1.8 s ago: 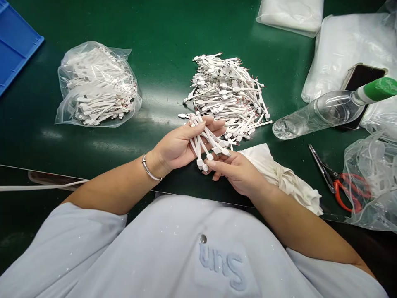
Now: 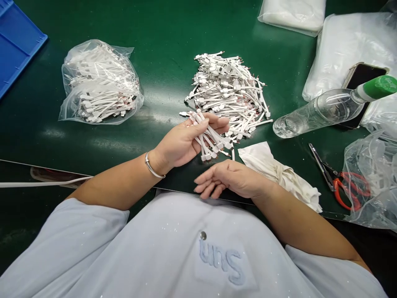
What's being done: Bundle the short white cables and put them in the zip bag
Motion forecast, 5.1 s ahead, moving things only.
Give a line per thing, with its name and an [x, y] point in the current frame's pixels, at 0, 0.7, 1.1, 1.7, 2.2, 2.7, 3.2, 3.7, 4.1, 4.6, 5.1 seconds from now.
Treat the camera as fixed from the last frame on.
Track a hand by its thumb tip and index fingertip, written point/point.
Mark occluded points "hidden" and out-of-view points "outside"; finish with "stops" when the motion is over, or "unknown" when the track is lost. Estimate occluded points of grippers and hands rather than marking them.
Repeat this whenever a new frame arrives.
bundle of short white cables: [207, 136] [219, 153] [218, 149] [218, 149] [214, 155] [214, 154] [211, 173] [124, 125] [104, 111] hidden hidden
left hand: [215, 128]/[223, 125] [196, 110]/[192, 94] [207, 123]/[216, 125] [205, 128]/[216, 121] [227, 145]/[220, 140] [217, 142]/[218, 138] [201, 173]/[209, 167] [112, 135]/[122, 137] [112, 116]/[116, 111] [199, 142]/[207, 127] [184, 142]/[189, 130]
right hand: [212, 165]/[197, 182] [204, 171]/[197, 165] [205, 168]/[198, 161] [204, 168]/[197, 160] [202, 172]/[194, 165] [202, 172]/[194, 167] [197, 184]/[207, 189] [181, 190]/[179, 173] [203, 198]/[198, 191] [209, 187]/[208, 190] [214, 185]/[211, 188]

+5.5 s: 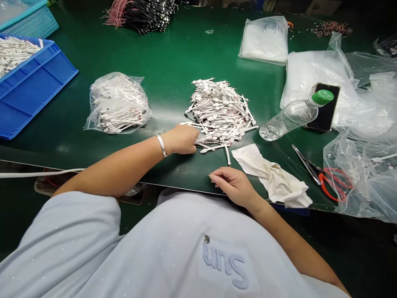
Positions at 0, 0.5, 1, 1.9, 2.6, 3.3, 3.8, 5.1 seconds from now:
left hand: [191, 147]/[193, 143] [194, 138]/[194, 137] [200, 133]/[196, 140] [209, 124]/[214, 127] [199, 128]/[205, 125] [199, 128]/[207, 125] stops
right hand: [212, 177]/[210, 182] [199, 147]/[211, 122] [200, 136]/[209, 112] [207, 142]/[216, 118] [206, 151]/[207, 152] [202, 151]/[201, 154] [201, 150]/[202, 149] [203, 148]/[201, 155]

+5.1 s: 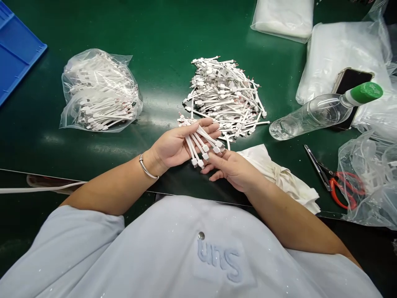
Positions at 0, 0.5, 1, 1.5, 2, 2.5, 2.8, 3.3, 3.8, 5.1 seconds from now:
bundle of short white cables: [199, 142] [198, 142] [217, 176] [215, 155] [209, 154] [209, 153] [205, 160] [202, 163] [126, 138] [98, 87]
left hand: [199, 124]/[212, 122] [199, 124]/[210, 123] [223, 170]/[237, 159] [197, 126]/[191, 94] [190, 115]/[216, 128] [189, 111]/[215, 125] [212, 140]/[213, 135] [217, 172]/[215, 156] [123, 145]/[127, 150] [112, 102]/[106, 87]
right hand: [206, 154]/[202, 159] [216, 143]/[210, 150] [225, 156]/[194, 169] [202, 173]/[192, 167] [199, 175]/[192, 177] [200, 174]/[193, 179] [197, 175]/[193, 180] [195, 182]/[204, 186] [190, 190]/[185, 181] [117, 142]/[114, 139]

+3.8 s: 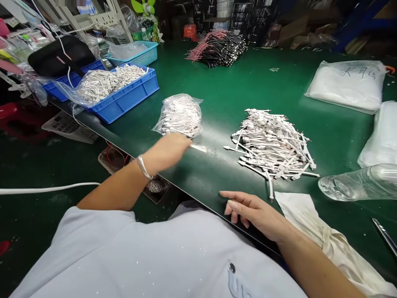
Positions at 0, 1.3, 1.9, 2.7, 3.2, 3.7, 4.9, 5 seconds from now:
clear zip bag of white cables: [179, 116] [180, 116] [177, 115] [181, 112] [185, 115] [188, 115] stops
bundle of short white cables: [189, 145] [179, 111] hidden hidden hidden hidden hidden hidden
left hand: [187, 149]/[185, 153] [183, 122]/[183, 112] unknown
right hand: [227, 201]/[219, 195] [178, 147]/[175, 144] [183, 115]/[180, 116] [164, 145]/[172, 133] [166, 155]/[174, 140] [244, 188]/[247, 188] [254, 180]/[253, 174] [254, 180]/[253, 174]

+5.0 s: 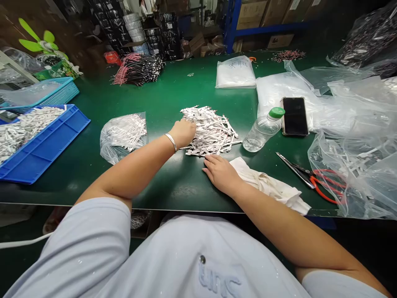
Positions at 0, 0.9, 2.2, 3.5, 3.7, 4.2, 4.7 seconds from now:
bundle of short white cables: [193, 127] [194, 154] [184, 162] [185, 162] [183, 164] [180, 162] [179, 161]
left hand: [187, 134]/[191, 133] [198, 164]/[198, 166] [191, 156]/[192, 154] [189, 153]/[192, 149] [185, 152]/[187, 149] [181, 152]/[183, 149] [181, 151]/[183, 149]
right hand: [204, 168]/[203, 163] [182, 158]/[183, 145] [183, 171]/[184, 176] [180, 179]/[183, 178] [182, 175]/[185, 177] [188, 163]/[193, 170] [188, 165]/[195, 174]

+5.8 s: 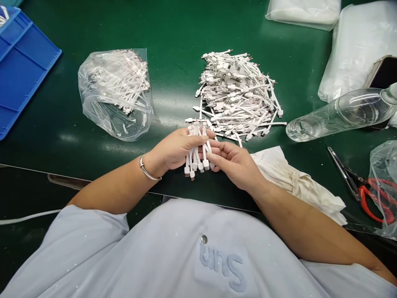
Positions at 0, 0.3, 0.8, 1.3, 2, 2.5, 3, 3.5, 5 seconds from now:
bundle of short white cables: [198, 150] [200, 148] [196, 144] [200, 148] [207, 154] [210, 155] [210, 152] [208, 151] [217, 176]
left hand: [211, 140]/[215, 137] [211, 139]/[214, 136] [205, 133]/[210, 128] [207, 134]/[214, 128] [210, 137]/[221, 136] [211, 136]/[224, 135] [210, 132]/[224, 131] [208, 130]/[221, 128] [224, 170]/[228, 114]
right hand: [205, 155]/[201, 147] [216, 141]/[204, 159] [211, 162]/[215, 148] unknown

